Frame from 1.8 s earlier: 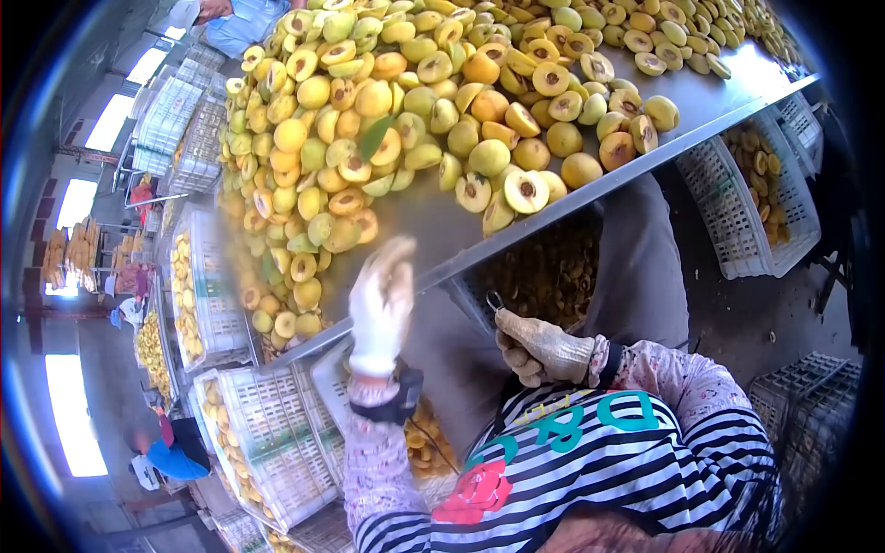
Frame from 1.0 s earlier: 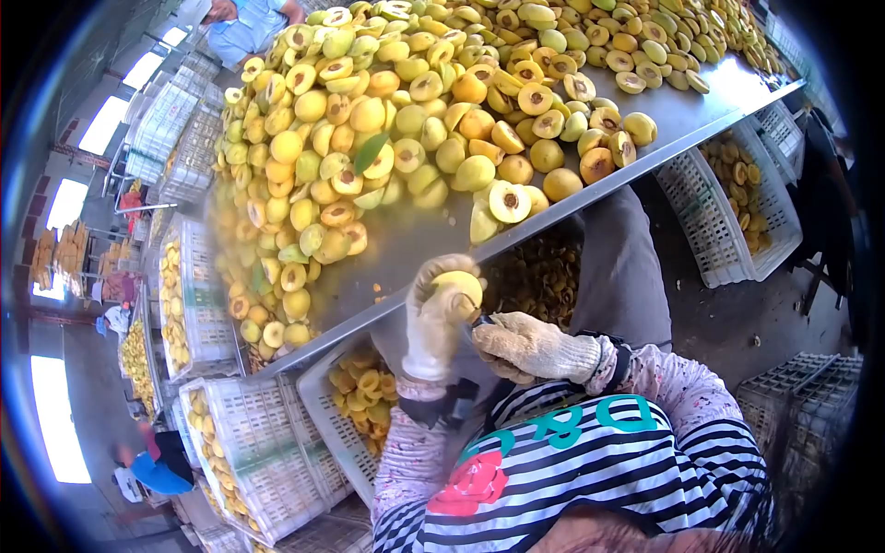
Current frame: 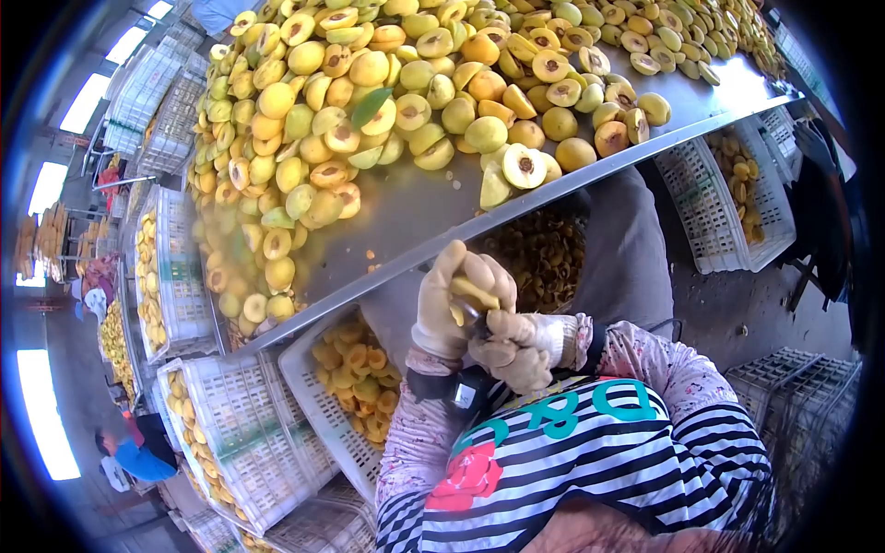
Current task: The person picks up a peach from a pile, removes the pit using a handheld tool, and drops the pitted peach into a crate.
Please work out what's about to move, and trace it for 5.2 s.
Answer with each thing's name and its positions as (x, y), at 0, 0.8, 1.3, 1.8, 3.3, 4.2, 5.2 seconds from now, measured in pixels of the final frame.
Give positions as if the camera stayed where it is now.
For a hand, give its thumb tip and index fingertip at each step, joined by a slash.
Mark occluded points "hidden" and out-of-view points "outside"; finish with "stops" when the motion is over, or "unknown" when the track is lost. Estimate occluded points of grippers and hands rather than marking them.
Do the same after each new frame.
metal loop pitting tool: (477, 321) (543, 241) (530, 243) (483, 295) (474, 329) (471, 325) (482, 322)
yellow-green peach half: (494, 188) (494, 188) (507, 188) (468, 270) (449, 323) (446, 318) (469, 307)
left hand: (453, 242)/(475, 286) (506, 190)/(505, 159) (502, 168)/(494, 167) (440, 254)/(451, 247) (428, 294)/(466, 291) (395, 293)/(437, 281) (468, 280)/(486, 286)
right hand: (492, 307)/(511, 354) (543, 251)/(541, 290) (528, 256)/(525, 290) (477, 311)/(483, 328) (467, 353)/(468, 354) (463, 350)/(467, 354) (471, 346)/(475, 348)

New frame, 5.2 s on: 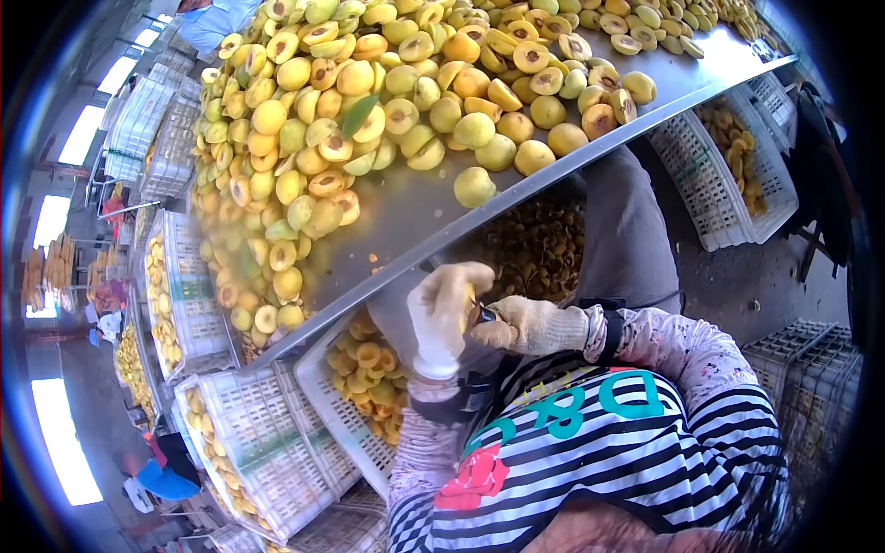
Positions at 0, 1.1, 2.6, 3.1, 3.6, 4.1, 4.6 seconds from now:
metal loop pitting tool: (484, 314) (487, 303) (486, 293) (486, 317) (524, 287) (562, 296) (640, 209)
yellow-green peach half: (469, 299) (480, 276) (373, 382) hidden hidden hidden hidden
left hand: (464, 272)/(483, 276) (460, 243)/(481, 216) (362, 374)/(358, 362) (398, 368)/(388, 359) (500, 280)/(500, 260) (499, 263)/(502, 263) (531, 268)/(526, 263)
right hand: (475, 338)/(481, 340) (501, 289)/(517, 336) (483, 325)/(496, 307) (492, 334)/(505, 319) (534, 304)/(540, 294) (580, 303)/(583, 294) (619, 219)/(626, 212)

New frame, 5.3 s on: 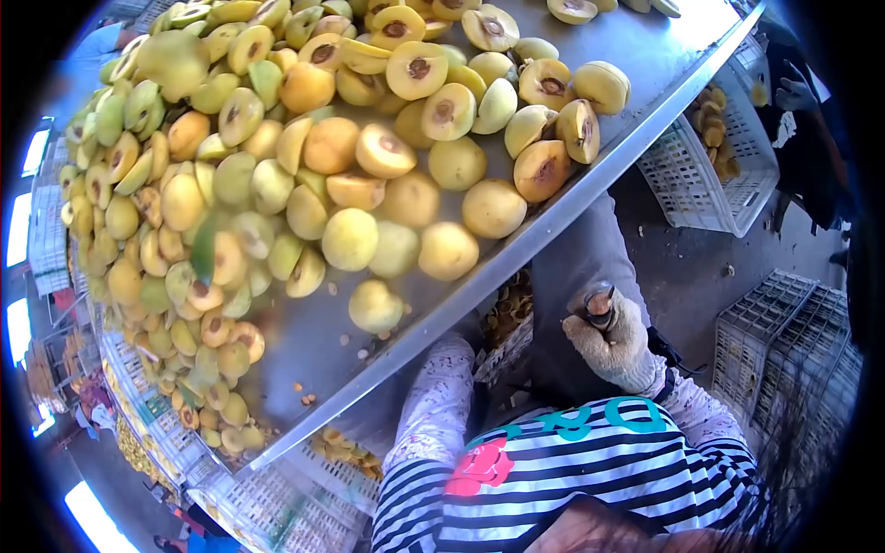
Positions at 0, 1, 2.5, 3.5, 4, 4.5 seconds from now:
metal loop pitting tool: (599, 304) (419, 473) (385, 454) (414, 453) (417, 474) (423, 490)
pale yellow peach half: (375, 306) (368, 449) (351, 463) (387, 468) (406, 469) (392, 421)
left hand: (501, 283)/(500, 258) (329, 475)/(328, 433) (328, 510)/(325, 442) (363, 485)/(358, 430) (385, 476)/(408, 445) (344, 409)/(354, 388)
right hand: (570, 326)/(579, 307) (432, 492)/(448, 490) (382, 480)/(389, 466) (406, 482)/(405, 453) (413, 487)/(446, 495) (440, 475)/(466, 515)

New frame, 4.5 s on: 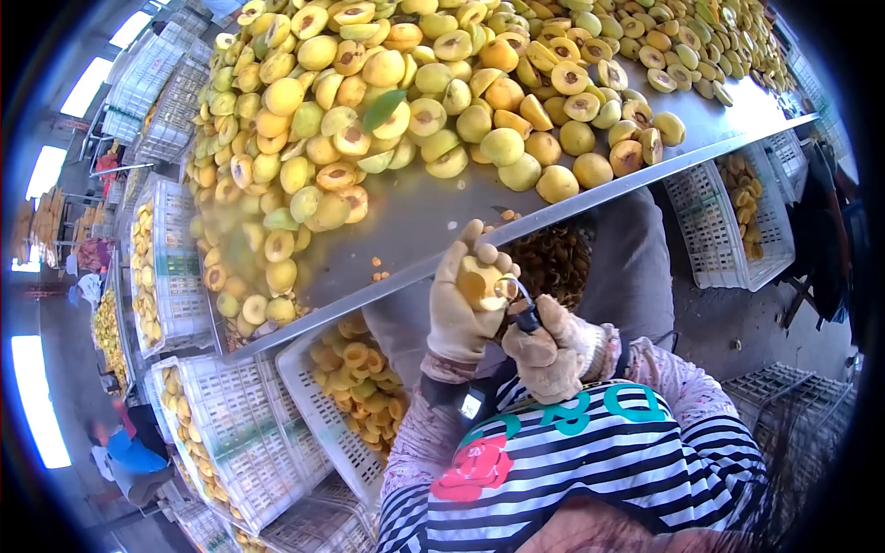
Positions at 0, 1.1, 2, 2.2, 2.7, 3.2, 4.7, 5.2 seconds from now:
metal loop pitting tool: (523, 310) (493, 292) (468, 318) (469, 319) (482, 317) (506, 300) (489, 309) (490, 310)
yellow peach half: hidden (362, 243) (447, 298) (447, 289) (472, 286) (478, 287) (479, 277) (481, 279)
left hand: (458, 247)/(479, 228) (365, 252)/(352, 223) (410, 296)/(446, 271) (416, 309)/(446, 267) (447, 306)/(469, 270) (459, 286)/(465, 239) (449, 280)/(468, 242) (464, 281)/(478, 249)
right hand: (547, 290)/(551, 351) (497, 313)/(510, 334) (455, 339)/(448, 332) (460, 343)/(454, 338) (471, 343)/(465, 343) (492, 312)/(491, 270) (479, 335)/(473, 338) (478, 333)/(486, 353)

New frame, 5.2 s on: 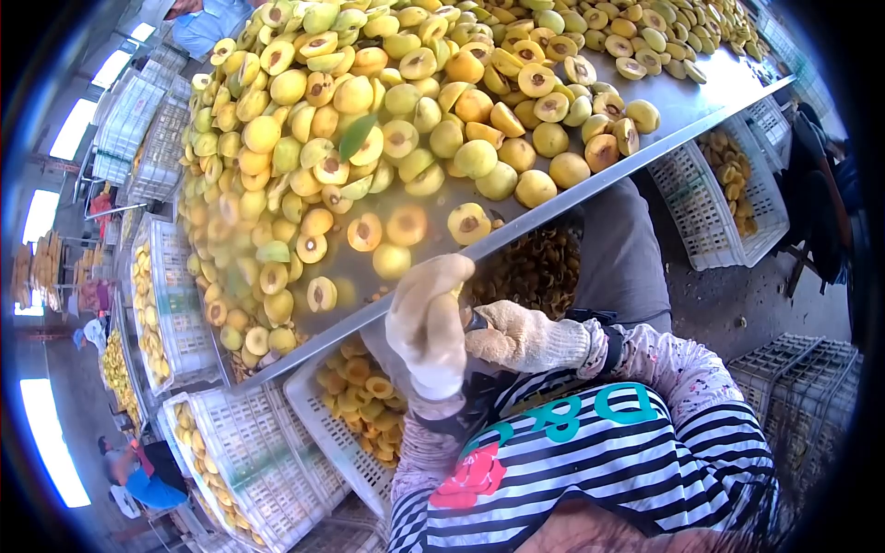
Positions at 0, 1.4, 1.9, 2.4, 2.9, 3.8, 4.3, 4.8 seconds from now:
metal loop pitting tool: (474, 322) (463, 319) (483, 316) (463, 333) (471, 298) (498, 313) (499, 317) (487, 339)
yellow peach half with dark pit: (321, 293) (321, 293) (321, 293) (357, 289) (439, 325) (473, 293) (488, 292) (483, 304)
left hand: (439, 299)/(452, 266) (414, 261)/(450, 262) (337, 353)/(332, 344) (362, 293)/(340, 269) (426, 306)/(429, 290) (425, 274)/(451, 266) (462, 259)/(484, 242) (462, 271)/(495, 252)
right hand: (465, 345)/(476, 364) (480, 307)/(497, 360) (486, 337)/(486, 336) (454, 360)/(451, 341) (458, 321)/(463, 295) (486, 326)/(487, 346) (487, 327)/(505, 352) (501, 319)/(516, 368)

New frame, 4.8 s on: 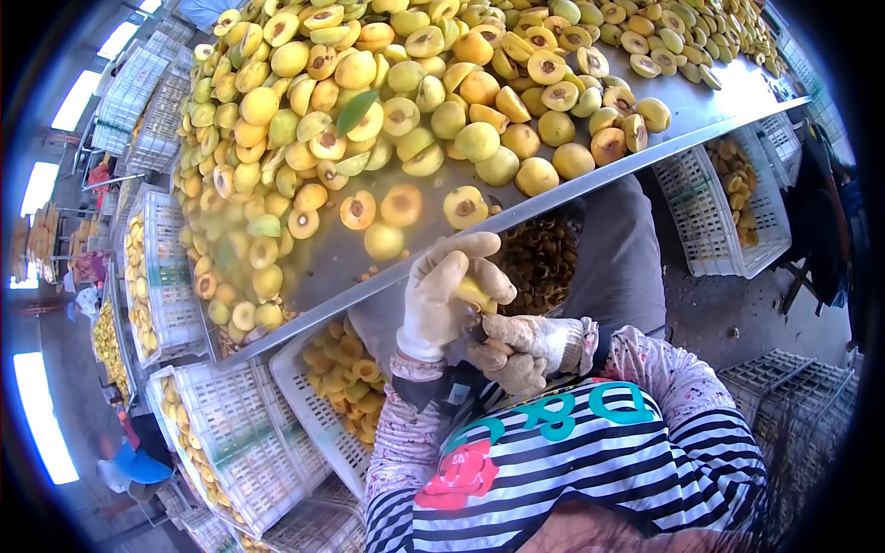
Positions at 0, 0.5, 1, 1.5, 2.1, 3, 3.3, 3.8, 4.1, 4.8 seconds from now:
metal loop pitting tool: (476, 329) (541, 287) (499, 269) (445, 305) (460, 316) (461, 316) (489, 274) (506, 263) (459, 302) (453, 311)
yellow peach half with dark pit: (473, 293) (493, 273) hidden hidden hidden hidden hidden hidden hidden hidden
round yellow peach half: (383, 241) (383, 241) (385, 233) (422, 288) (447, 294) (456, 288) hidden hidden hidden hidden
orange peach half: (401, 205) (401, 205) (401, 205) (401, 205) (401, 205) (401, 205) (401, 205) (416, 207) (424, 289) (434, 293)
left hand: (454, 256)/(490, 239) (461, 236)/(483, 213) (402, 238)/(364, 218) (373, 266)/(419, 256) (425, 267)/(446, 244) (426, 251)/(450, 234) (373, 312)/(373, 293) (424, 207)/(409, 185) (401, 279)/(411, 253) (389, 273)/(431, 269)
right hand: (491, 309)/(504, 361) (552, 276)/(551, 323) (507, 282)/(512, 327) (437, 328)/(442, 332) (449, 337)/(452, 340) (479, 313)/(492, 358) (504, 282)/(511, 325) (505, 286)/(515, 321) (449, 323)/(460, 338) (441, 331)/(440, 324)

